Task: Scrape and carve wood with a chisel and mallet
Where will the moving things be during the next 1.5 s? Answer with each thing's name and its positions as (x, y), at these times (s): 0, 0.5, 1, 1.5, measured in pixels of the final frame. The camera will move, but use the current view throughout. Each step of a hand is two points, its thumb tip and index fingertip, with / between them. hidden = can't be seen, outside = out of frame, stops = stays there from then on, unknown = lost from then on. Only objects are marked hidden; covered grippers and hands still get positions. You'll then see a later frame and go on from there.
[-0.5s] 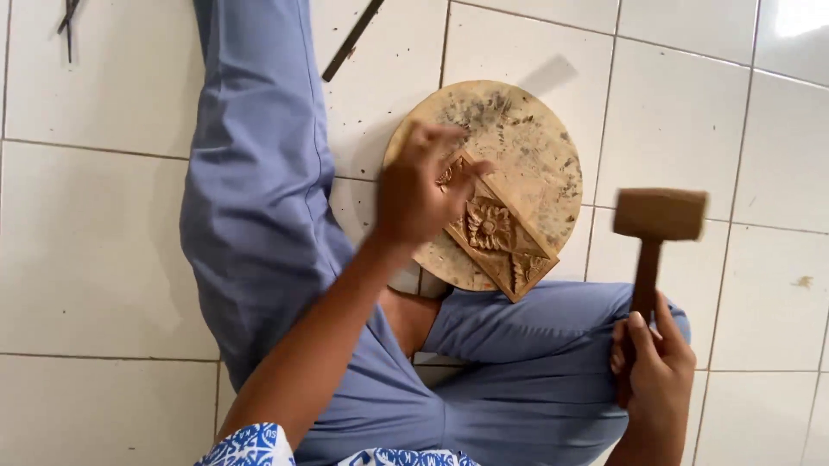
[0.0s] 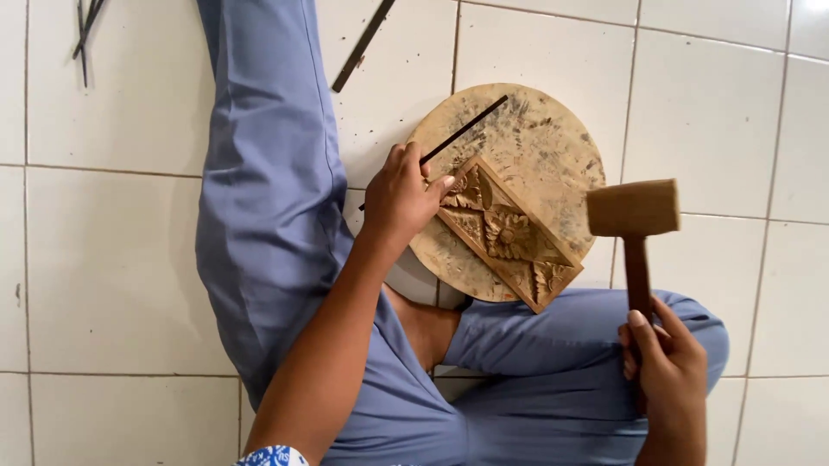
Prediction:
wooden mallet: (635, 255) (632, 248) (628, 248) (612, 215)
thin dark metal chisel: (434, 153) (456, 171) (446, 161) (430, 132)
left hand: (449, 179)/(424, 169) (485, 225)/(441, 162) (464, 206)/(432, 160) (443, 163)/(420, 161)
right hand: (633, 315)/(637, 292) (628, 309)/(626, 293) (624, 309)/(633, 286) (586, 287)/(628, 258)

